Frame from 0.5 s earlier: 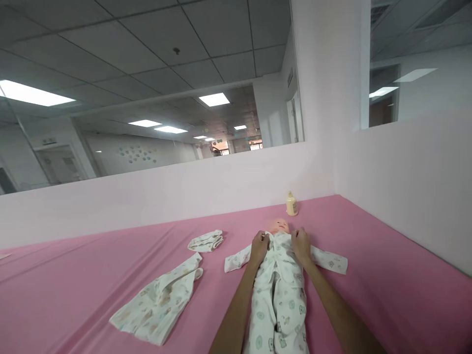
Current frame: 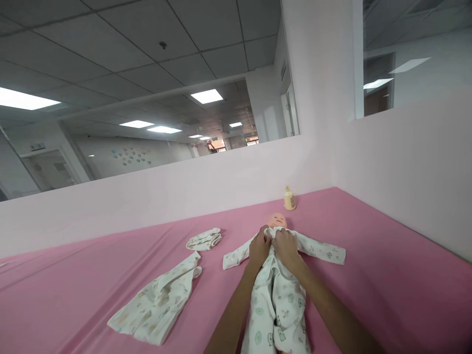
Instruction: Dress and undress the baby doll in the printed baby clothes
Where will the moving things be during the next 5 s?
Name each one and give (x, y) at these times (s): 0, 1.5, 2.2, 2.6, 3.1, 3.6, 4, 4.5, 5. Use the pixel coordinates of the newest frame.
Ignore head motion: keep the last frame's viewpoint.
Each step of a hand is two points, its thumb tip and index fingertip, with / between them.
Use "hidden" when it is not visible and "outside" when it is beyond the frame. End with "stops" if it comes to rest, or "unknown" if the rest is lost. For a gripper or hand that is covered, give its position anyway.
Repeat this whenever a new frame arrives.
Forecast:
left hand: (269, 236)/(270, 229) (267, 238)/(268, 245) (271, 246)/(274, 250) (270, 245)/(273, 249) (276, 249)/(275, 252) (273, 243)/(268, 248) (225, 244)/(224, 249) (247, 240)/(246, 247) (241, 246)/(234, 254)
right hand: (278, 239)/(277, 240) (281, 258)/(274, 253) (276, 240)/(280, 246) (274, 242)/(279, 248) (279, 246)/(279, 247) (276, 247)/(275, 253) (335, 233)/(333, 239) (270, 238)/(268, 235) (260, 253)/(253, 243)

